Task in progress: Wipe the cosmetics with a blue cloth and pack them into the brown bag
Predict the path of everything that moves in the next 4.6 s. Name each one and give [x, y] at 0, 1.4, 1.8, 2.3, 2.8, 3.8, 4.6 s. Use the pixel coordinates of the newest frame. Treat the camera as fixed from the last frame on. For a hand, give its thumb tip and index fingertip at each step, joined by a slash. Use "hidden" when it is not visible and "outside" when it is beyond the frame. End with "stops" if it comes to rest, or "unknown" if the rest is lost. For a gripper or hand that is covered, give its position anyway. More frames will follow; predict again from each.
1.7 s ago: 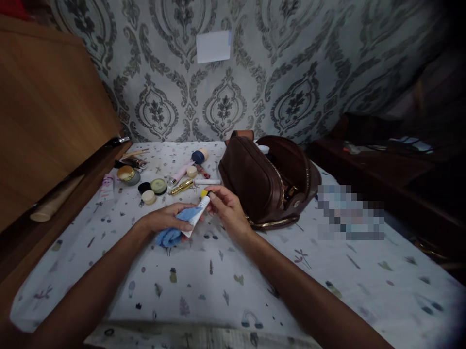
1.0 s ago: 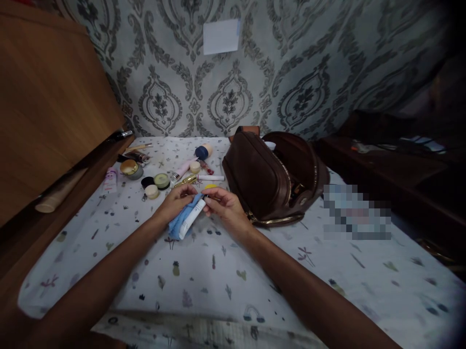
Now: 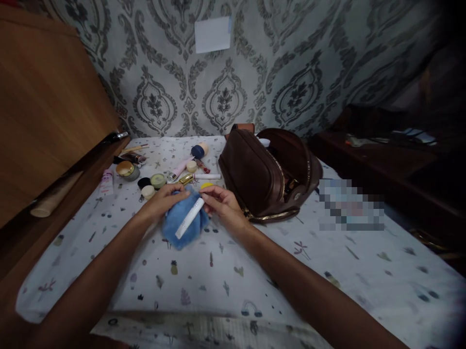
white cosmetic tube: [190, 217] [191, 205] [184, 212] [197, 213] [200, 197] [266, 194] [369, 158]
blue cloth: [182, 221] [181, 223] [181, 224] [181, 220] [181, 215] [214, 220] [260, 207]
right hand: [201, 196]/[200, 194] [209, 186]/[211, 188] [199, 195]/[203, 199] [204, 190]/[211, 203] [214, 188]/[216, 193] [267, 195]/[265, 197] [385, 150]/[370, 154]

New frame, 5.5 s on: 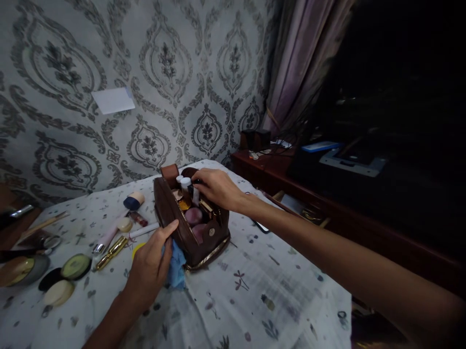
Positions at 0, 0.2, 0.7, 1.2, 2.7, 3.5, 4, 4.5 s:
white cosmetic tube: [196, 195] [194, 196] [192, 198] [193, 199] [188, 201] stops
blue cloth: [176, 266] [175, 265] [175, 264] [175, 266] [147, 289] [106, 290] stops
left hand: [169, 241]/[177, 222] [169, 242]/[177, 222] [169, 242]/[176, 222] [170, 243]/[176, 222] [143, 258]/[154, 244] [58, 261]/[72, 249] [42, 253]/[54, 247] [66, 251]/[58, 248]
right hand: [195, 185]/[191, 183] [193, 187]/[190, 185] [189, 186]/[189, 190] [193, 187]/[191, 189] [210, 256]/[196, 251] [120, 303]/[105, 304] [122, 305]/[109, 306] [121, 305]/[112, 305]

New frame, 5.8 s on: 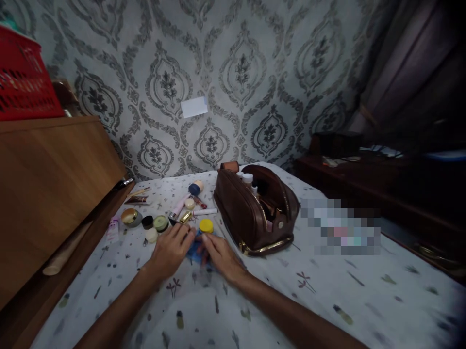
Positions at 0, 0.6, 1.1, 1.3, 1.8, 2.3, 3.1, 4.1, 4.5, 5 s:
blue cloth: [196, 248] [197, 252] [195, 241] [180, 234] [195, 244] [192, 243] [193, 252] [182, 243] [182, 248] [179, 243]
black tube with silver cap: [177, 224] [193, 228] [196, 224] [195, 229] [204, 242] [204, 231] [207, 226] [212, 247] [205, 263] [201, 256]
left hand: [189, 238]/[194, 231] [202, 258]/[203, 247] [186, 238]/[186, 243] [176, 233]/[175, 238] [192, 245]/[193, 236] [191, 247]/[188, 247] [196, 250]/[195, 254] [182, 233]/[188, 232] [185, 235]/[189, 238] [182, 234]/[184, 238]
right hand: [200, 235]/[196, 249] [205, 240]/[200, 234] [207, 234]/[205, 227] [205, 237]/[203, 231] [200, 242]/[199, 243] [201, 233]/[203, 236] [204, 231]/[201, 231] [204, 227]/[204, 239] [196, 239]/[189, 260] [194, 247]/[190, 253]

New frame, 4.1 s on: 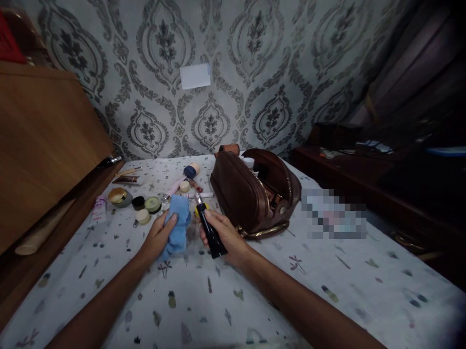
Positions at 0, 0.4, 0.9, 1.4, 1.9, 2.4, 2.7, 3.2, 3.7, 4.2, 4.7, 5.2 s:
blue cloth: [177, 225] [177, 230] [175, 225] [169, 226] [168, 225] [168, 225] [168, 226] [168, 226] [170, 222] [173, 232] [179, 244] [177, 247]
black tube with silver cap: [210, 230] [200, 245] [196, 238] [189, 229] [189, 227] [188, 230] [186, 230] [187, 230] [190, 227] [182, 236] [180, 263] [181, 259]
left hand: [178, 215]/[183, 214] [181, 218]/[185, 220] [179, 216]/[180, 221] [175, 211]/[176, 216] [173, 208]/[174, 214] [172, 209]/[173, 216] [171, 209]/[171, 217] [171, 208]/[170, 217] [163, 203]/[172, 208] [175, 210]/[178, 215] [191, 221]/[194, 230] [190, 224]/[197, 235]
right hand: [204, 210]/[201, 222] [193, 222]/[184, 242] [191, 230]/[186, 236] [191, 244]/[191, 219] [190, 234]/[192, 220] [190, 239]/[192, 236] [188, 237]/[191, 242] [185, 243]/[190, 231] [192, 228]/[193, 229] [187, 239]/[187, 240] [189, 234]/[192, 224] [192, 231]/[193, 223]

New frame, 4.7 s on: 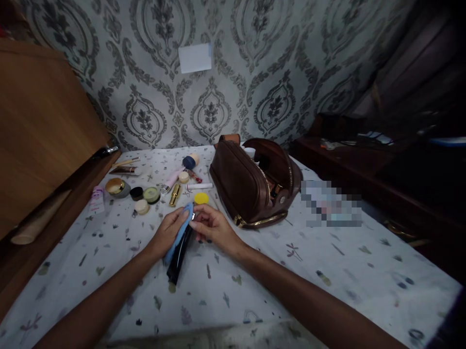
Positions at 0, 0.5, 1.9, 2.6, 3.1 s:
blue cloth: [178, 233] [177, 236] [171, 243] [168, 245] [195, 220]
black tube with silver cap: [181, 251] [181, 247] [182, 247] [190, 232] [196, 235]
left hand: [191, 211]/[194, 220] [190, 213]/[197, 225] [192, 231]/[193, 237] [190, 227]/[189, 231] [200, 234]/[200, 225]
right hand: [189, 223]/[191, 213] [192, 220]/[193, 213] [194, 215]/[203, 218] [203, 205]/[202, 200] [203, 203]/[214, 209]

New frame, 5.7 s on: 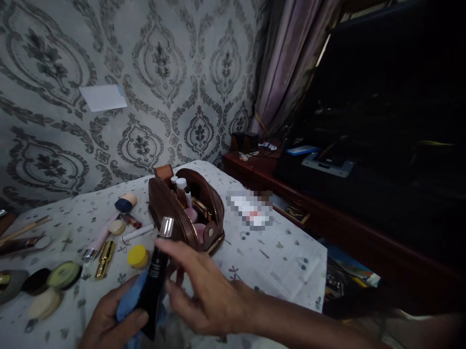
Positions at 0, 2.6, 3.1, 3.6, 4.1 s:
blue cloth: [131, 305] hidden [171, 292] [171, 274] [186, 253]
black tube with silver cap: [154, 281] [200, 203] stops
right hand: [170, 285]/[153, 239] [199, 206]/[196, 201] [201, 205]/[193, 197] [206, 241]/[202, 244] [218, 251]/[205, 245]

